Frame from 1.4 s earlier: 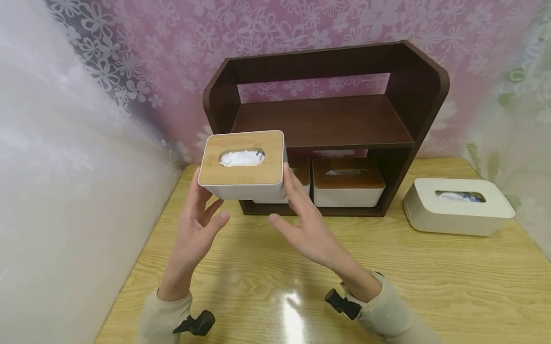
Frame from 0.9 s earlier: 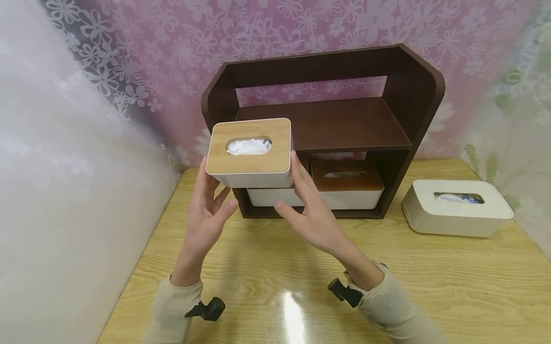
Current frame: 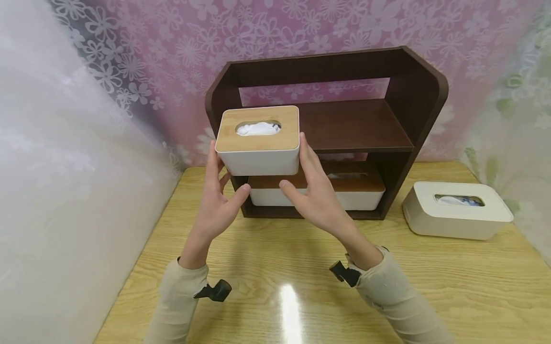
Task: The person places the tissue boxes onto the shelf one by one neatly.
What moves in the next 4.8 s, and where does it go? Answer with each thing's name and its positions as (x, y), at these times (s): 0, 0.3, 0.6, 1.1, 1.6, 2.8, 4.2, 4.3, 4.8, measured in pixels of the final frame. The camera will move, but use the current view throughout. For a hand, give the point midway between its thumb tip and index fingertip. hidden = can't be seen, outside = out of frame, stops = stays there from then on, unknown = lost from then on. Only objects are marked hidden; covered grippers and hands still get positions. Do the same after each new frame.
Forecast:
white tissue box with bamboo lid: (259, 141) (259, 139) (260, 135) (260, 133) (264, 127) (268, 112) stops
left hand: (237, 163) (236, 158) (239, 154) (238, 150) (242, 146) (249, 126) (251, 125) (252, 126) (256, 145)
right hand: (297, 157) (297, 151) (298, 144) (298, 145) (299, 136) (301, 116) (307, 116) (310, 118) (330, 138)

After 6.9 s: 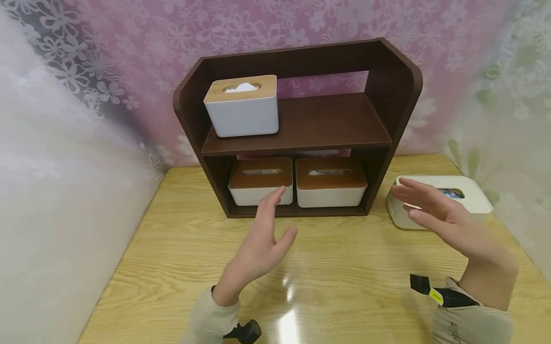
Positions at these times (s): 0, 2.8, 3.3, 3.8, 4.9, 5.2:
long cream tissue box: (441, 201) (456, 197) (463, 194) (454, 190) (368, 167) (360, 165)
left hand: (297, 207) (430, 224) (426, 238) (410, 248) (331, 208) (324, 203)

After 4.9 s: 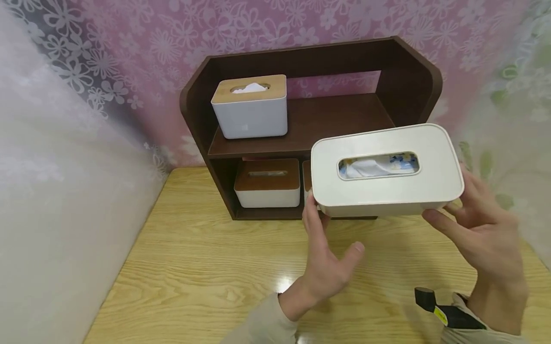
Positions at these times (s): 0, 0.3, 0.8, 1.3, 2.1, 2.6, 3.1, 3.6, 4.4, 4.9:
long cream tissue box: (386, 172) (377, 169) (374, 167) (372, 163) (369, 149) (361, 138) (360, 133) (357, 129) (353, 120) (353, 116)
left hand: (343, 214) (336, 209) (330, 206) (327, 203) (323, 184) (318, 173) (315, 164) (313, 156) (310, 143) (311, 138)

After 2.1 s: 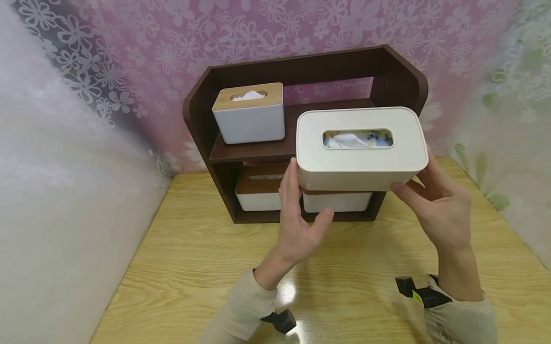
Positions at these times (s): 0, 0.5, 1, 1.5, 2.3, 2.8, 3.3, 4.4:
long cream tissue box: (361, 150) (353, 140) (352, 135) (349, 131) (346, 123) (345, 119) (343, 115) (340, 106)
left hand: (317, 183) (313, 173) (310, 165) (309, 157) (306, 146) (307, 141) (306, 136) (308, 126)
right hand: (409, 169) (404, 155) (404, 152) (404, 143) (398, 139) (394, 131) (388, 126) (385, 116)

